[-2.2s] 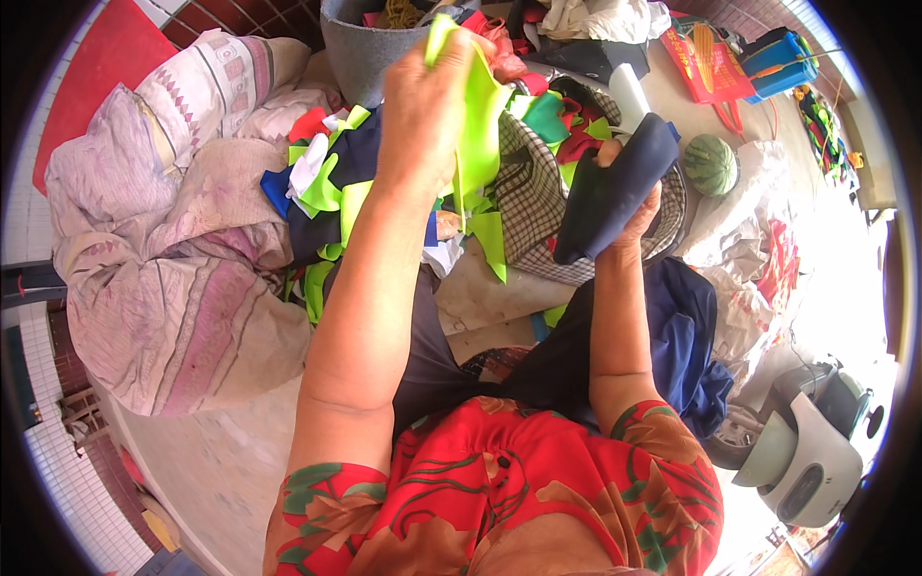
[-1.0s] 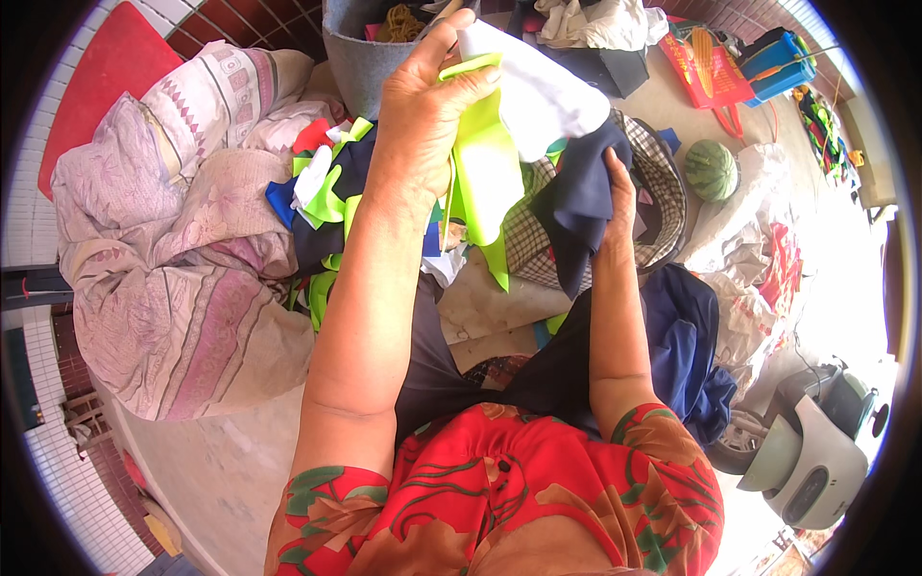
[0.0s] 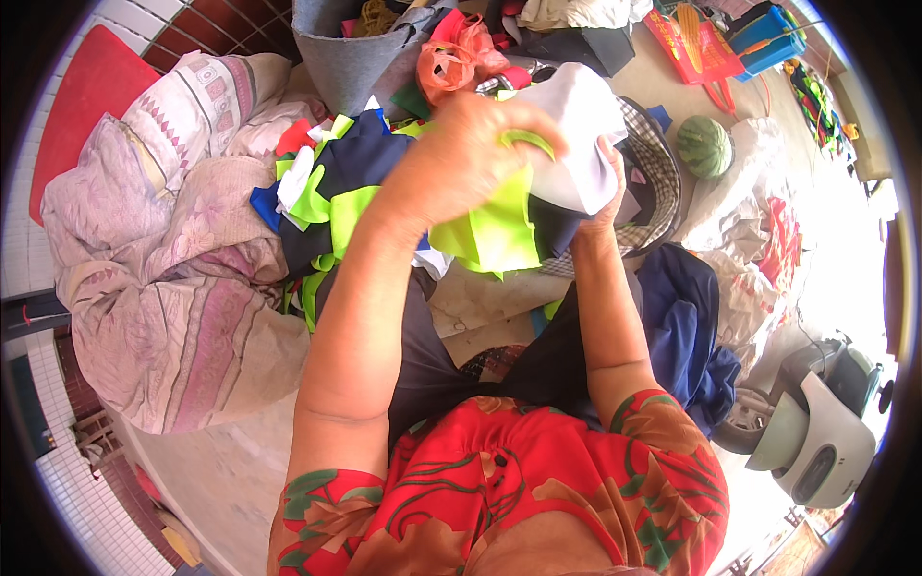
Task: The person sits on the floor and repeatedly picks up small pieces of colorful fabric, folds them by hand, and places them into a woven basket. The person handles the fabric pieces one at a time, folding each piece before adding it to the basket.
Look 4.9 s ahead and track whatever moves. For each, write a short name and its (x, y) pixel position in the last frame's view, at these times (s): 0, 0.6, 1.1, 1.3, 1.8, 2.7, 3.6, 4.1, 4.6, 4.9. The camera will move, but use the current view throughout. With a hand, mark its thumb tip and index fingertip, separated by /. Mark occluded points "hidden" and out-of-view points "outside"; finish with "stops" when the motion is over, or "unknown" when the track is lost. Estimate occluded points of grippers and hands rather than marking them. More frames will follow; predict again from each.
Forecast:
lime green fabric scrap: (490, 230) (479, 150) (499, 233) (508, 233) (444, 197) (366, 219) stops
white fabric piece: (576, 137) (569, 149) (513, 196) (509, 180) (419, 142) (309, 205) stops
navy fabric piece: (555, 226) (542, 248) (534, 164) (532, 142) (462, 113) (350, 161) stops
red fabric piece: hidden hidden hidden hidden hidden hidden hidden hidden (651, 101) (573, 114)
lime green fabric piece: hidden hidden hidden hidden hidden (576, 165) (561, 162) (603, 138) (640, 165) (596, 189)
left hand: (537, 151)/(556, 147) (470, 57)/(480, 57) (525, 113)/(521, 90) (504, 95)/(503, 70) (389, 57)/(383, 33) (503, 99)/(504, 72) (508, 128)/(506, 104) (499, 107)/(499, 85) (546, 133)/(534, 108) (586, 139)/(571, 130)
right hand: (603, 140)/(571, 116) (608, 137)/(572, 115) (540, 151)/(545, 103) (549, 146)/(555, 97) (578, 125)/(569, 125) (603, 150)/(612, 147) (536, 182)/(549, 177) (613, 146)/(617, 137) (692, 163)/(671, 125) (650, 157)/(599, 106)

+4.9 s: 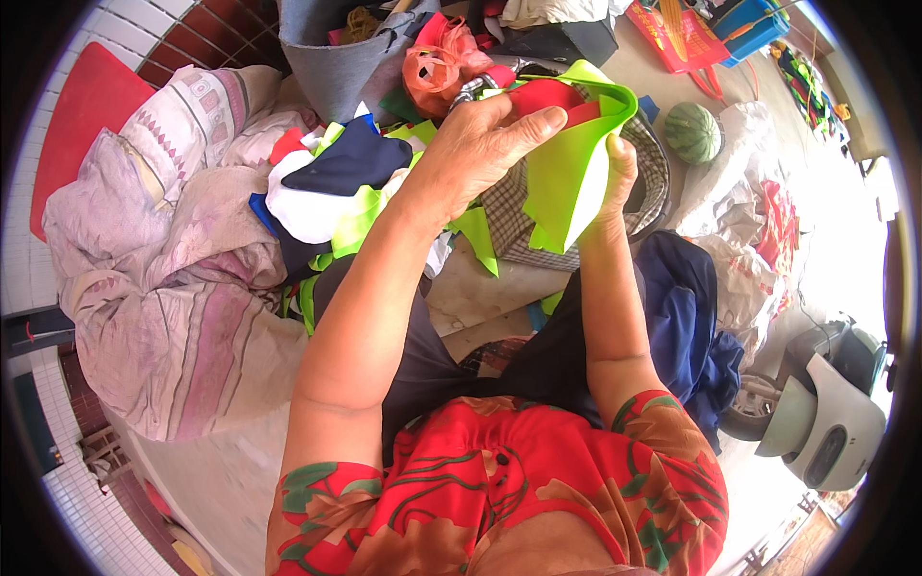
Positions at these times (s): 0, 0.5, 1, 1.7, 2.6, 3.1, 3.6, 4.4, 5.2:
red fabric piece: (547, 101) (512, 108) (475, 109) (489, 137) (441, 165) (417, 167) (418, 170) (467, 178) (365, 186)
lime green fabric piece: (573, 170) (546, 178) (577, 165) (555, 138) (490, 128) (472, 129) (484, 122) (493, 138) (352, 194)
left hand: (558, 121)/(547, 116) (489, 73)/(498, 72) (432, 53)/(444, 49) (484, 86)/(497, 89) (466, 78)/(470, 60) (442, 78)/(443, 60) (445, 81)/(444, 62) (500, 105)/(497, 91) (375, 80)/(352, 30)
right hand: (628, 136)/(575, 92) (597, 131)/(552, 99) (612, 134)/(583, 113) (568, 123)/(548, 102) (536, 131)/(550, 107) (529, 121)/(520, 106) (555, 108)/(548, 102) (508, 135)/(509, 123) (607, 143)/(613, 140)

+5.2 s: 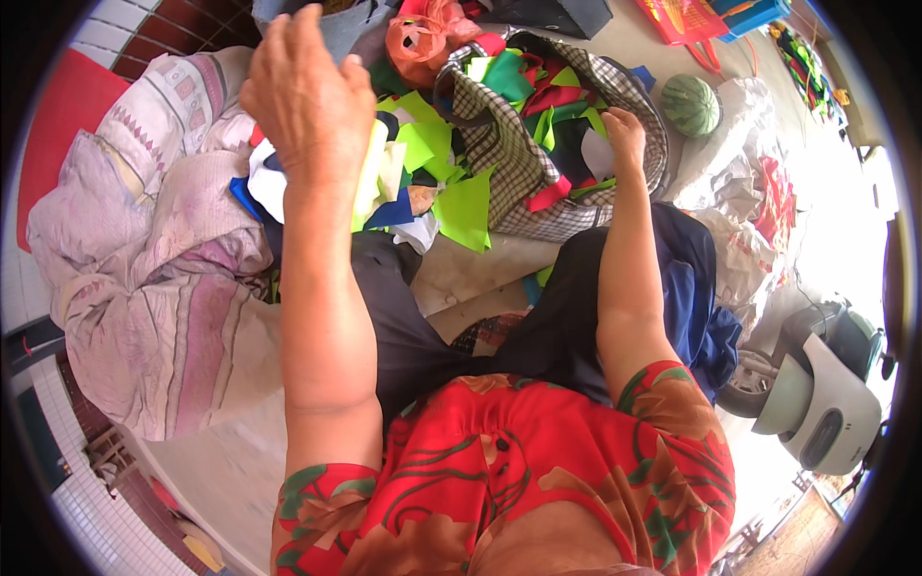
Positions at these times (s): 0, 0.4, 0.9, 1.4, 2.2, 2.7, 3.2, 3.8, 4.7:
red fabric piece: (349, 164) (304, 174) stops
bunch of lime green scraps: hidden hidden hidden hidden hidden (520, 76) (547, 124) (591, 132) (626, 88)
left hand: (355, 49)/outside (479, 102)/(472, 60) (486, 121)/(481, 75) (485, 119)/(476, 77) (523, 221)/(521, 160) (528, 229)/(528, 167) (536, 220)/(534, 165) (536, 199)/(526, 173) (499, 116)/(481, 79)
right hand: (603, 113)/(610, 110) (568, 168)/(568, 120) (574, 196)/(570, 179) (592, 155)/(603, 137) (495, 103)/(479, 82) (510, 128)/(498, 109) (566, 131)/(555, 109) (624, 137)/(621, 119) (595, 104)/(582, 85)

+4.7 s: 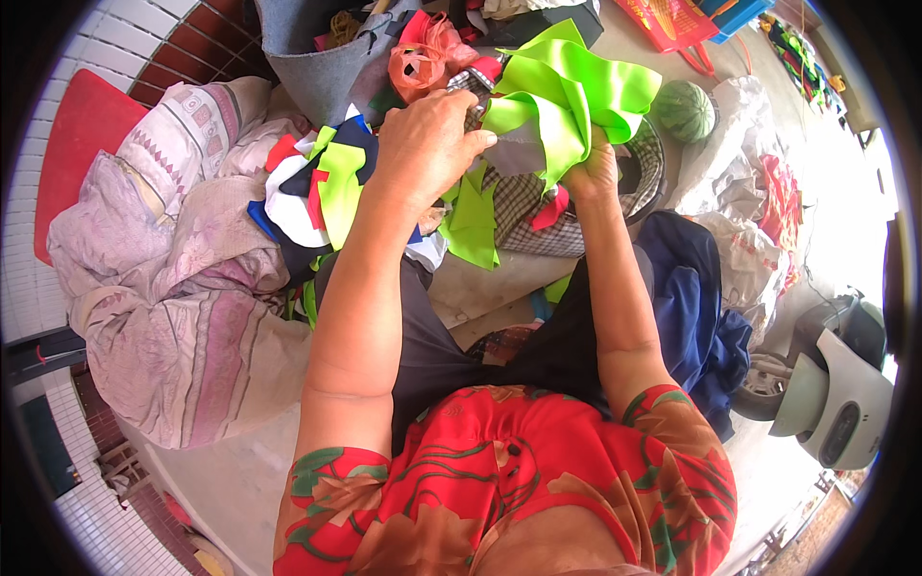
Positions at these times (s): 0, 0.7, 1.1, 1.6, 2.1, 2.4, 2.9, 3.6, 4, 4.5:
small lime green fabric piece: (555, 72) (529, 85) (518, 85) (526, 74) (566, 101) (555, 71) (473, 52) (473, 58) (499, 69) (475, 72)
lime and grey fabric piece: (521, 144) (505, 166) (476, 190) (515, 166) (542, 189) (546, 175) (568, 151) (554, 130) (539, 131) (524, 142)
bunch of lime green scraps: (612, 98) (568, 107) (553, 120) (593, 123) (593, 125) (611, 121) (628, 121) (622, 124) (599, 122) (575, 121)
left hand: (488, 136)/(470, 103) (506, 107)/(476, 58) (496, 85)/(479, 77) (489, 46)/(498, 57) (553, 81)/(564, 86) (517, 45)/(531, 50) (454, 31)/(447, 24) (460, 62)/(452, 24) (506, 116)/(520, 95) (504, 117)/(491, 125)
right hand: (583, 116)/(570, 99) (527, 131)/(521, 111) (514, 147)/(496, 124) (550, 153)/(526, 115) (543, 135)/(532, 113) (550, 124)/(541, 107) (540, 127)/(538, 119) (602, 108)/(577, 95) (569, 109)/(538, 97) (545, 113)/(518, 107)

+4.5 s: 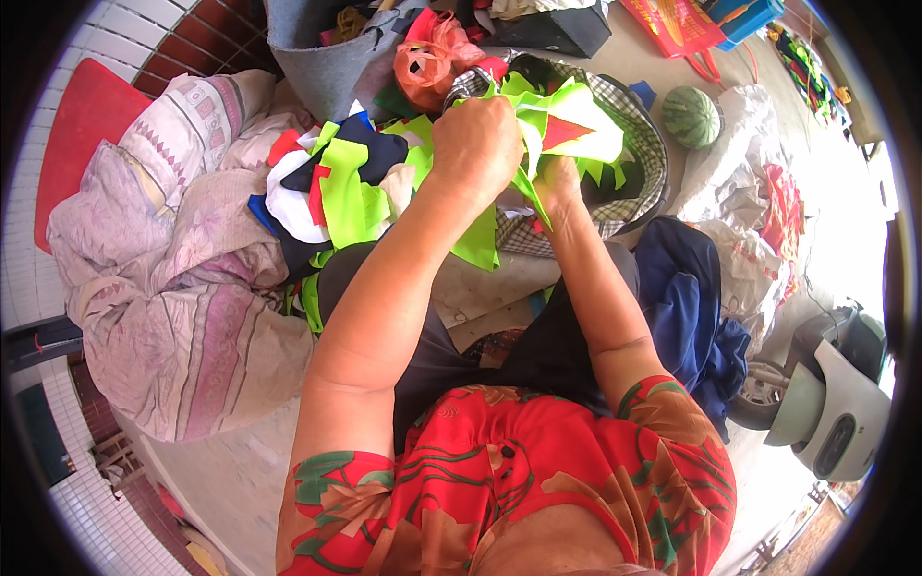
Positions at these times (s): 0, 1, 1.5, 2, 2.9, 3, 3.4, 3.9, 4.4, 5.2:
small lime green fabric piece: (481, 72) (423, 84) (363, 192) (363, 192) hidden hidden hidden hidden hidden hidden
lime and grey fabric piece: (527, 144) (386, 123) (374, 159) (362, 197) (362, 197) (362, 197) (362, 197) (362, 197) (362, 197) hidden
dark red fabric piece: hidden (542, 123) (523, 130) (448, 158) (449, 149) (441, 141) (404, 155) (335, 151) (344, 174) (344, 174)
large lime green fabric piece: hidden (571, 97) (558, 100) (490, 115) (467, 54) (459, 52) (390, 73) (304, 93) (320, 132) (320, 132)
lime green fabric triangle: hidden hidden hidden hidden (571, 110) (570, 109) (556, 112) (561, 112) (540, 120) (510, 150)
bunch of lime green scraps: (579, 124) (625, 136) (625, 136) (577, 136) (599, 123) (600, 122) (593, 117) (596, 119) (581, 111) (550, 108)
left hand: (509, 118)/(494, 126) (363, 63)/(376, 55) (373, 84)/(352, 66) (528, 177)/(522, 131) (421, 37)/(440, 31) (409, 35)/(428, 28) (336, 41)/(355, 35) (254, 95)/(266, 89) (321, 57)/(322, 53) (499, 119)/(490, 110)
right hand: (549, 116)/(523, 108) (615, 117)/(590, 100) (601, 112)/(572, 97) (547, 128)/(521, 114) (572, 122)/(554, 110) (574, 122)/(557, 109) (573, 122)/(556, 111) (578, 118)/(561, 107) (565, 124)/(547, 111) (533, 150)/(512, 117)

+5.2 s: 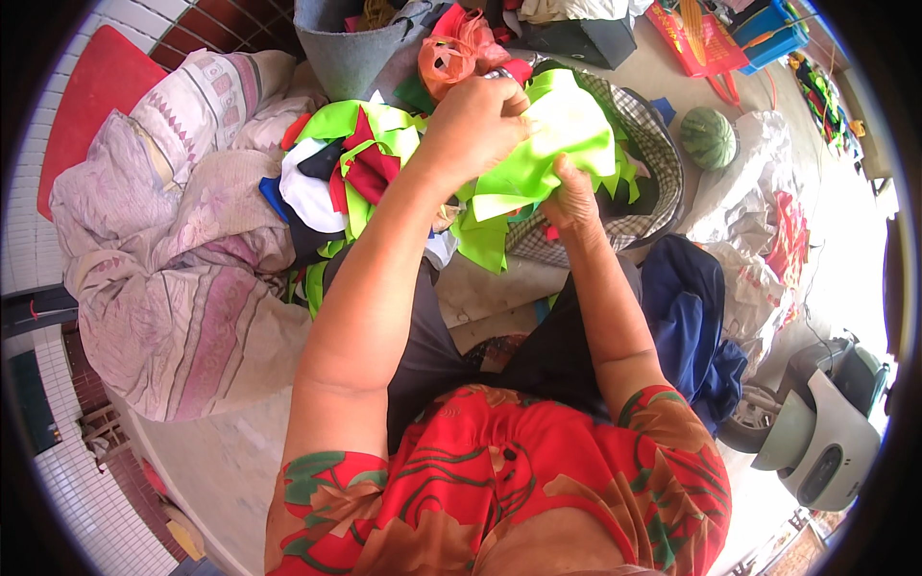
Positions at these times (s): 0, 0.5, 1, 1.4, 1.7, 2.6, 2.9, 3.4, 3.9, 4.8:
lime green fabric triangle: (536, 156) (437, 74) hidden hidden hidden hidden hidden hidden hidden hidden
red fabric strip: (519, 150) (526, 155) (532, 155) (533, 150) (478, 97) (461, 183) (456, 163) (457, 162) (473, 223) hidden
bunch of lime green scraps: (579, 118) (573, 102) (577, 101) (584, 105) (584, 126) (557, 129) (550, 119) (567, 135) (533, 161) (510, 227)
dark green fabric piece: (586, 161) (598, 151) (594, 149) (598, 151) (598, 162) (594, 152) (587, 154) (599, 154) (575, 164) (560, 172)
left hand: (530, 124)/(520, 114) (391, 27)/(385, 18) (521, 111)/(507, 99) (519, 108)/(500, 106) (464, 45)/(440, 61) (523, 102)/(517, 98) (499, 76)/(496, 72) (478, 63)/(466, 58) (521, 125)/(511, 88) (541, 167)/(580, 146)
right hand: (559, 159)/(539, 122) (563, 139)/(547, 124) (557, 142)/(554, 115) (561, 141)/(562, 118) (605, 130)/(583, 108) (571, 140)/(559, 118) (584, 127)/(569, 110) (599, 133)/(568, 114) (592, 133)/(556, 111) (606, 127)/(550, 92)

